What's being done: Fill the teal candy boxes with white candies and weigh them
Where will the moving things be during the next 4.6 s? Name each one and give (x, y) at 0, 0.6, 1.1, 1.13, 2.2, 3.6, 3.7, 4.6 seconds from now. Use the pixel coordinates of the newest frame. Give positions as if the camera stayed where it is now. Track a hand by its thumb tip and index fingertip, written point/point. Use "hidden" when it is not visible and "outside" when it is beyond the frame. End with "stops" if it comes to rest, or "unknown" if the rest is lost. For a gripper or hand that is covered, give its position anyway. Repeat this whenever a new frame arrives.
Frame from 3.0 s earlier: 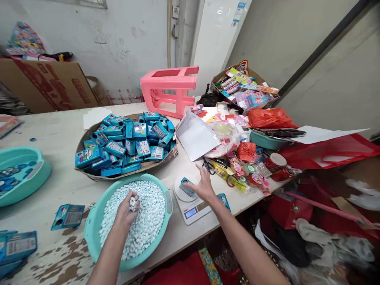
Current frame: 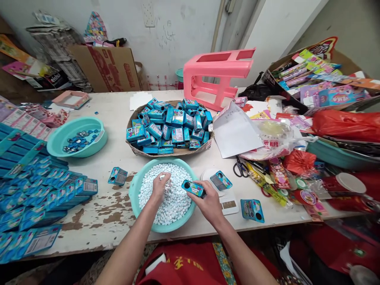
teal candy box: (193, 188) (179, 190) (180, 186) (180, 187) (179, 183) (175, 186) (176, 189) (177, 186)
left hand: (171, 174)/(170, 176) (158, 166)/(164, 169) (160, 160)/(167, 173) (160, 160)/(167, 172) (166, 158)/(170, 162) (160, 165)/(160, 170) (162, 165)/(161, 170) (162, 162)/(167, 170)
right hand: (190, 192)/(193, 183) (176, 194)/(176, 185) (176, 190)/(177, 181) (176, 190)/(177, 180) (174, 187)/(175, 177) (171, 191)/(172, 181) stops

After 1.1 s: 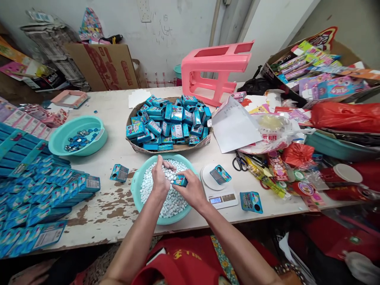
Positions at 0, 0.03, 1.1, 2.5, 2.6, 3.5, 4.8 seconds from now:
left hand: (159, 155)/(166, 167) (159, 155)/(166, 167) (164, 153)/(169, 157) (159, 161)/(159, 165) (161, 160)/(161, 165) (161, 157)/(166, 165) (172, 157)/(171, 164)
right hand: (176, 184)/(176, 175) (176, 184)/(177, 175) (173, 181)/(174, 171) (171, 185)/(172, 176) (171, 185)/(172, 176) (173, 184)/(172, 175) (182, 188)/(185, 175)

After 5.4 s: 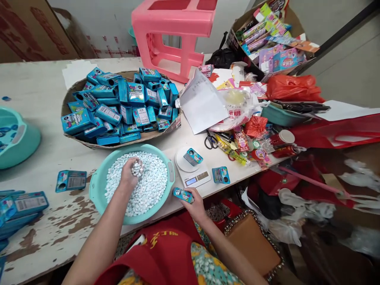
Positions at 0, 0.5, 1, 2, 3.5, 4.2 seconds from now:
teal candy box: (193, 157) (193, 157) (193, 157) (38, 219) (34, 223) (34, 223)
teal candy box: (182, 195) (181, 195) (181, 195) (178, 193) (190, 161) (190, 161)
teal candy box: hidden hidden hidden hidden (104, 120) (166, 202)
left hand: (137, 159)/(138, 162) (134, 160)/(134, 163) (146, 166)/(148, 163) (60, 211)/(27, 215) (107, 128)/(102, 121) (167, 200)/(169, 187)
right hand: (183, 200)/(184, 191) (202, 187)/(202, 183) (197, 172)/(208, 163) (178, 197)/(179, 190) (184, 183)/(185, 173) (163, 220)/(161, 184)

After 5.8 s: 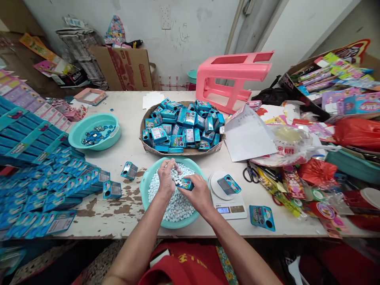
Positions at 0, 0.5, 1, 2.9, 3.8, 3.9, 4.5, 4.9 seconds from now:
teal candy box: (185, 184) (184, 182) (184, 181) (198, 180) (191, 185) (186, 188) stops
left hand: (175, 161)/(174, 167) (176, 158)/(175, 164) (179, 160)/(175, 159) unknown
right hand: (181, 188)/(183, 179) (181, 185)/(183, 177) (182, 183)/(185, 175) (195, 187)/(198, 178) (190, 189)/(193, 182) (186, 190)/(189, 183) (185, 190)/(187, 182) (188, 191)/(191, 184)

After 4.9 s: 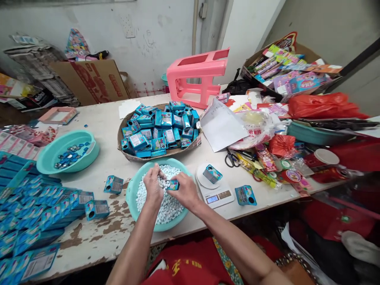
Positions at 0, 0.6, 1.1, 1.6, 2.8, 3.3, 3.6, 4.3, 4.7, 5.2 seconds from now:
teal candy box: (213, 174) (213, 174) (213, 174) (213, 174) (183, 176) (212, 170) (213, 171) (213, 171) (213, 173) (135, 178)
teal candy box: (172, 185) (173, 185) (177, 188) (206, 225) (204, 216) stops
left hand: (156, 165)/(159, 174) (162, 161)/(164, 171) (148, 159)/(150, 167) unknown
right hand: (170, 190)/(171, 182) (172, 190)/(174, 181) (178, 192)/(183, 182) (211, 224)/(211, 217) (180, 179)/(178, 173) (210, 173)/(214, 169) (221, 176)/(226, 168) (250, 191)/(251, 189) (218, 177)/(224, 169) (216, 169)/(218, 158)

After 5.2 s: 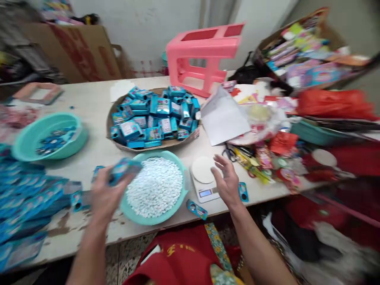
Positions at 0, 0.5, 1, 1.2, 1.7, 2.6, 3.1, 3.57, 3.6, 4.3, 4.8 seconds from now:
teal candy box: (123, 171) (108, 186) (106, 189) stops
teal candy box: (243, 192) (238, 190) (243, 187) (210, 177) (163, 178) (162, 172) (160, 173) (164, 174) (165, 175) (173, 174) (161, 179)
left hand: (131, 178)/(120, 167) (119, 185)/(105, 174) (167, 170)/(161, 168) (163, 168)/(160, 169) (141, 159)/(141, 162) (139, 152)/(144, 157) (139, 154)/(145, 161) (138, 156)/(144, 164) (139, 157)/(144, 164) (158, 171)/(157, 173) (137, 161)/(139, 167)
right hand: (214, 168)/(217, 156) (252, 195)/(239, 184) (240, 189)/(245, 182) (209, 179)/(216, 170) (157, 182)/(158, 173) (153, 178)/(157, 168) (153, 177)/(157, 167) (157, 179)/(161, 169) (159, 180)/(163, 169) (166, 178)/(170, 169) (154, 184)/(156, 175)

